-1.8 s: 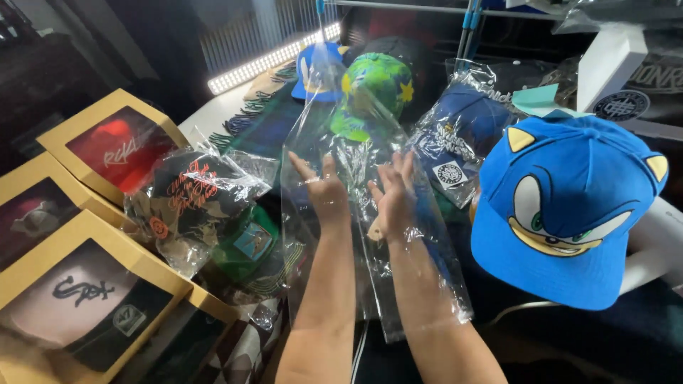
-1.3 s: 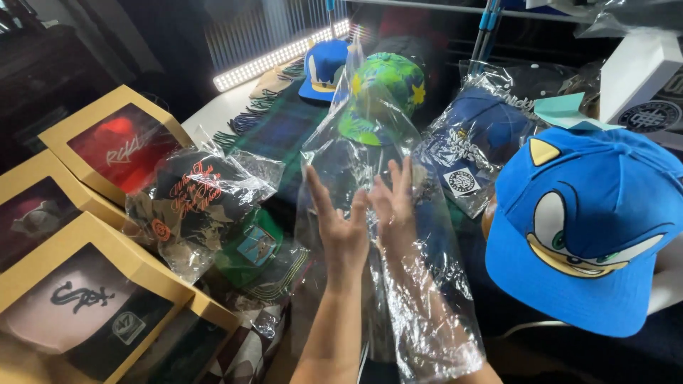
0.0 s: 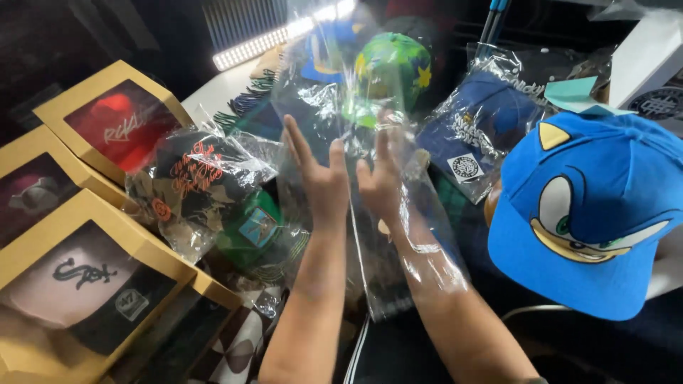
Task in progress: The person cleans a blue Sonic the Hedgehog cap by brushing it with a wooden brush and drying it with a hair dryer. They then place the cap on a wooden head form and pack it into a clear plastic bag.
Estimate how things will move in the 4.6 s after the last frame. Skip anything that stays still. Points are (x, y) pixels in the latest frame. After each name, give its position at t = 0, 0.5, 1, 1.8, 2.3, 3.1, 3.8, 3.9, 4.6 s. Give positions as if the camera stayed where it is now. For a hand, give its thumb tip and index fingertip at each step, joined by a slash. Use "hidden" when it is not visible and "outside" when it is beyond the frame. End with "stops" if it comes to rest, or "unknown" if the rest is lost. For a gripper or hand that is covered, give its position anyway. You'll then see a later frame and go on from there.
blue Sonic cap with teal tag: (587, 211) (587, 211) (587, 211) (587, 211) (587, 211) (595, 193) (635, 266) (594, 236) (577, 265)
clear plastic bag: (361, 165) (352, 128) (325, 150) (341, 140) (371, 146) stops
left hand: (335, 141)/(284, 118) (330, 143)/(280, 109) (317, 144)/(268, 118) (334, 171)/(304, 146) (462, 233)/(478, 224) (527, 147)/(533, 113) (534, 179)/(527, 156) (517, 177)/(506, 152) (506, 194)/(507, 182)
right hand: (365, 167)/(381, 124) (351, 118)/(373, 65) (341, 226)/(353, 169) (349, 221)/(354, 181) (645, 340)/(627, 279) outside outside outside outside

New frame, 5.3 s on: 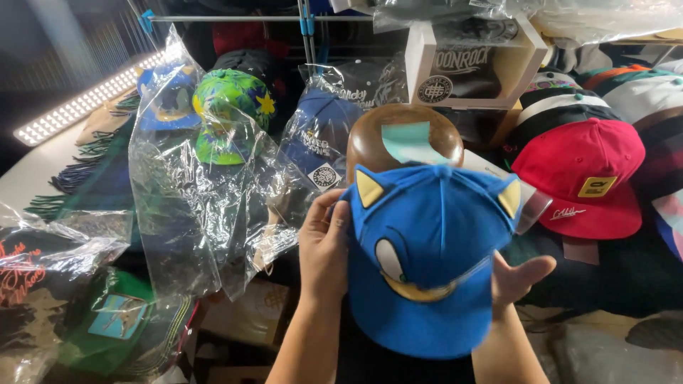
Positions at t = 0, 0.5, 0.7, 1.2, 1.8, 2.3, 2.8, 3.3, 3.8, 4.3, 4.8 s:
blue Sonic cap with teal tag: (429, 254) (462, 299) (427, 333) (420, 293) (421, 244) (409, 206) (412, 207) (412, 197) (407, 206) (402, 205) (409, 203)
left hand: (340, 204)/(343, 191) (341, 254)/(388, 231) (362, 279)/(377, 280) (361, 260)/(368, 261) (352, 233)/(373, 224) (358, 213)/(337, 187) (371, 159)/(348, 133) (356, 116)/(372, 99) (349, 116)/(374, 100) (347, 117)/(372, 104) (351, 110)/(376, 115)
right hand: (555, 287)/(458, 232) (515, 280)/(477, 313) (627, 329)/(476, 347) (560, 275)/(536, 249) (516, 290)/(514, 266) (455, 207)/(480, 163) (476, 157)/(468, 138) (446, 98)/(428, 89) (438, 106)/(417, 99) (468, 123)/(442, 115) (467, 113)/(437, 113)

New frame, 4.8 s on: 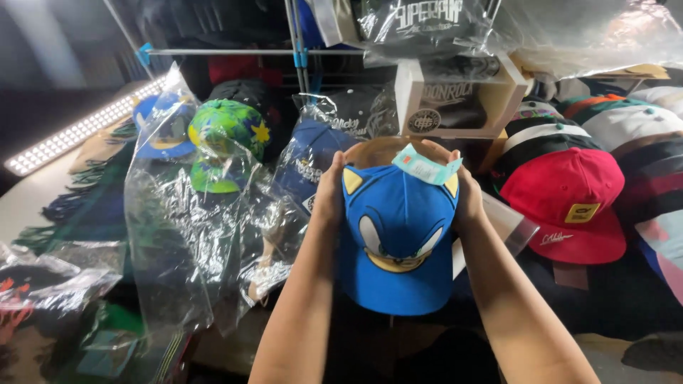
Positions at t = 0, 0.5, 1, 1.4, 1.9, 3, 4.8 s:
blue Sonic cap with teal tag: (399, 235) (426, 296) (416, 358) (358, 329) outside (312, 342) (368, 330)
clear plastic bag: (203, 219) (203, 219) (203, 219) (203, 219) (203, 219) (203, 219) (189, 222)
left hand: (341, 146)/(365, 148) (318, 202)/(344, 191) (322, 328)/(364, 307) (261, 331)/(311, 294) (302, 350)/(328, 359) (216, 339)/(257, 293) (239, 190)/(238, 182)
right hand: (452, 147)/(423, 145) (494, 196)/(469, 206) (495, 225)/(461, 267) (422, 287)/(395, 268) (426, 330)/(368, 332) (402, 356)/(401, 343) (432, 329)/(417, 300)

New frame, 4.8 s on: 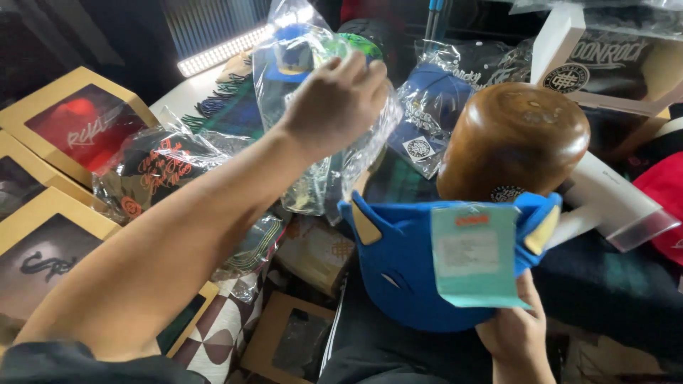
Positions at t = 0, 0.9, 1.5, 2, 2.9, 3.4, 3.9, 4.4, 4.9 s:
blue Sonic cap with teal tag: (443, 261) (366, 238) (380, 232) (407, 228) (318, 172) (333, 166) (345, 157) (367, 165) (367, 174)
clear plastic bag: (315, 123) (254, 121) (286, 96) (332, 93) (284, 125) (332, 151) (355, 172) (382, 186) (384, 170)
left hand: (372, 94)/(374, 85) (252, 173)/(322, 134) (359, 171)/(420, 136) (367, 166)/(434, 137) (348, 216)/(388, 205) (319, 242)/(337, 226) (292, 328)/(319, 313) (261, 212)/(250, 178) (352, 285)/(317, 228)
right hand: (511, 277)/(503, 247) (403, 258)/(413, 219) (402, 239)/(415, 205) (439, 223)/(436, 206) (379, 205)/(371, 192) (381, 200)/(380, 188) (390, 204)/(397, 180) (424, 193)/(417, 184) (425, 195)/(424, 179)

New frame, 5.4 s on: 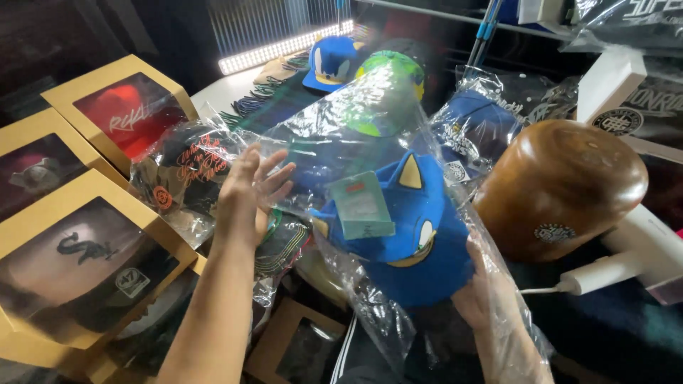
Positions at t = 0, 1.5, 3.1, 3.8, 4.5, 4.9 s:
blue Sonic cap with teal tag: (400, 229) (384, 168) (378, 168) (374, 179) (367, 177) (365, 172)
clear plastic bag: (395, 208) (423, 210) (405, 229) (389, 223) (379, 222) (375, 229)
left hand: (251, 150)/(255, 145) (347, 215)/(324, 192) (316, 228)/(322, 231) (325, 211)/(329, 223) (299, 232)/(300, 225) (299, 213)/(300, 217)
right hand: (466, 227)/(455, 214) (434, 195)/(433, 188) unknown

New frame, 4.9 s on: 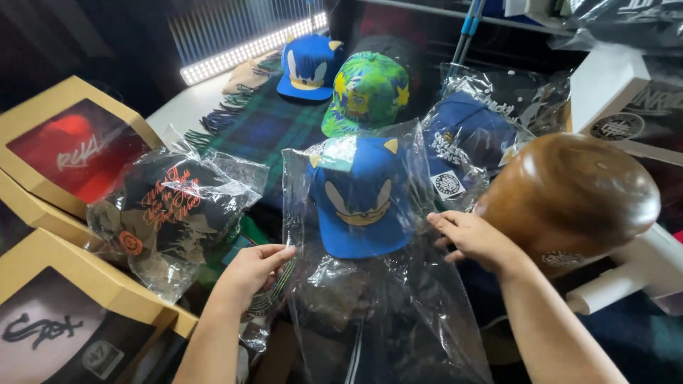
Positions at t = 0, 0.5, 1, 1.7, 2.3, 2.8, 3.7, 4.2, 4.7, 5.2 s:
blue Sonic cap with teal tag: (357, 195) (357, 191) (344, 183) (351, 151) (355, 169) (357, 161) (352, 184) (366, 194) (351, 182) (364, 169)
clear plastic bag: (374, 256) (370, 262) (351, 225) (350, 143) (351, 172) (353, 164) (355, 176) (368, 189) (351, 182) (357, 170)
left hand: (290, 247)/(290, 249) (278, 240)/(282, 244) (256, 198)/(268, 203) (284, 203)/(288, 208) (320, 221)/(320, 225) (334, 188)/(322, 180) (306, 205)/(301, 186) (319, 208)/(323, 192) (317, 212)/(326, 194) (327, 216)/(308, 189)
right hand: (432, 214)/(431, 220) (435, 213)/(433, 217) (436, 158)/(429, 166) (430, 159)/(428, 166) (428, 189)/(429, 191) (416, 204)/(425, 215) (432, 196)/(415, 169) (424, 186)/(418, 161) (429, 183)/(432, 185) (408, 192)/(411, 187)

